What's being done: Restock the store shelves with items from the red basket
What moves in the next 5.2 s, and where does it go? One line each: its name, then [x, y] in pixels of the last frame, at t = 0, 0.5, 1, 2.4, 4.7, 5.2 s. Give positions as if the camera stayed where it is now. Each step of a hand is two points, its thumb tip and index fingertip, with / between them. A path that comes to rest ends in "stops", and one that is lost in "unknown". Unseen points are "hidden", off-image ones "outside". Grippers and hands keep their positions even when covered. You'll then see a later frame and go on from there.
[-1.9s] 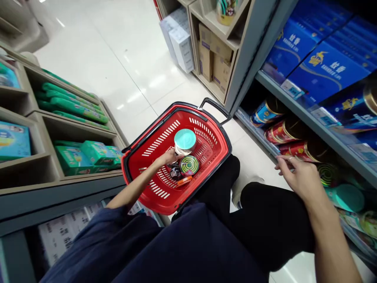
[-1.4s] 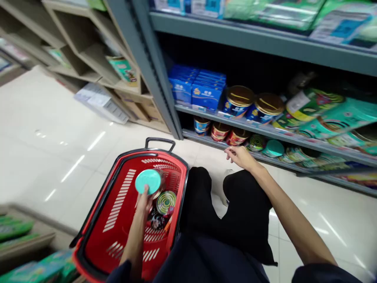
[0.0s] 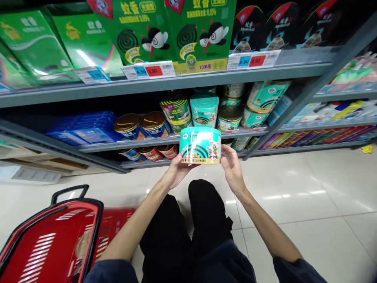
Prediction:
teal plastic mosquito coil tub: [200, 146] [197, 156] [217, 162] [207, 163] [205, 144] [205, 144]
left hand: [184, 154]/[196, 151] [187, 159]/[190, 152] [210, 173]/[205, 148] [205, 162]/[203, 160] [198, 146]/[199, 148] [200, 158]/[200, 157]
right hand: [222, 158]/[219, 147] [214, 160]/[212, 150] [233, 165]/[229, 150] [215, 164]/[215, 159] [212, 155]/[211, 153] [207, 155]/[209, 156]

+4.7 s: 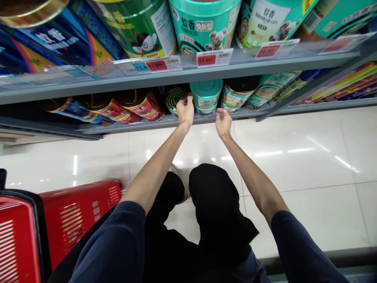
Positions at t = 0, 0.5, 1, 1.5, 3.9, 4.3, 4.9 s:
left hand: [193, 96]/[195, 100] [197, 118]/[197, 115] [198, 116]/[197, 115] [199, 115]/[199, 116] unknown
right hand: [216, 113]/[216, 108] [209, 113]/[211, 114] [208, 115]/[209, 116] unknown

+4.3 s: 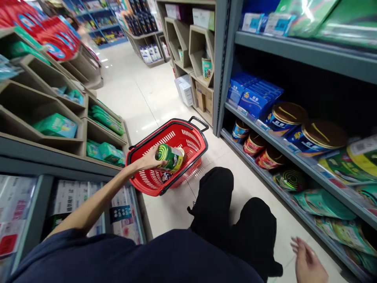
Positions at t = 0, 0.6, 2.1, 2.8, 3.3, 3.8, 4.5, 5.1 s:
green tin with yellow spiral lid: [170, 158] outside [310, 281] [300, 194] [300, 182] stops
left hand: [172, 162]/[166, 149] outside/[308, 168] [289, 247]/[284, 223] [288, 190]/[290, 182] [286, 182]/[291, 167] [286, 181]/[287, 164] [283, 183]/[285, 169] [270, 179]/[268, 177]
right hand: [302, 251]/[298, 250] outside/[309, 204] [311, 281]/[306, 260] [301, 200]/[305, 195] [297, 190]/[309, 189] [295, 187]/[308, 186] [288, 192]/[298, 188] [272, 190]/[273, 184]

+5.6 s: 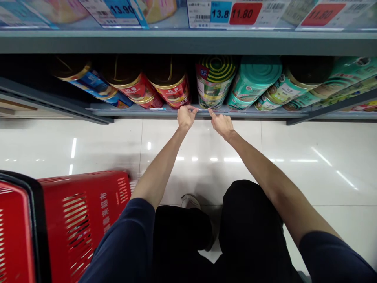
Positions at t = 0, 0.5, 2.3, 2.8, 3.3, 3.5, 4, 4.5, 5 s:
teal tin with gold lid: hidden hidden hidden [83, 203] outside hidden hidden hidden hidden
right hand: [214, 120]/[210, 108] [220, 123]/[221, 109] [237, 165]/[241, 152] [244, 164]/[249, 152] [196, 168]/[201, 154] unknown

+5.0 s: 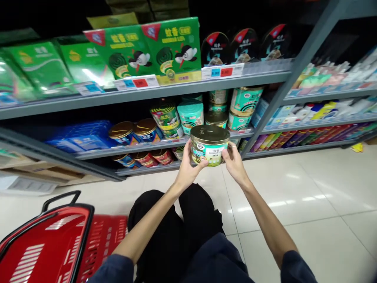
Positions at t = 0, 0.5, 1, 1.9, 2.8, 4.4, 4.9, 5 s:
teal tin with gold lid: [209, 145] [221, 119] [219, 116] [218, 112] [193, 138] stops
red shopping basket: [53, 248] [53, 248] [53, 248] [53, 248] [53, 248] outside outside outside
left hand: [208, 160]/[192, 137] [220, 130]/[209, 114] [219, 121]/[208, 112] [216, 127]/[208, 114] [212, 134]/[212, 134] [126, 271]/[120, 273] unknown
right hand: [224, 147]/[222, 142] [230, 127]/[235, 114] [225, 120]/[229, 110] [220, 118]/[226, 108] [224, 132]/[224, 133] [197, 198]/[199, 188] [203, 199]/[205, 189] [206, 199]/[208, 189]

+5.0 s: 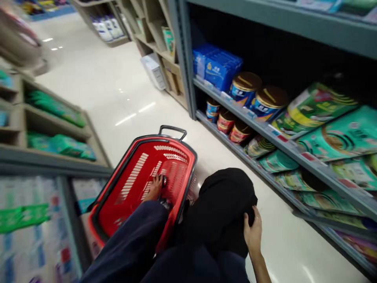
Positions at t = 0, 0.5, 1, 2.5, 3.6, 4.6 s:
flat round black tin: [158, 169] [159, 171] [284, 164] hidden hidden hidden
right hand: [247, 213]/[253, 205] [257, 211]/[258, 205] [278, 213]/[372, 181] unknown

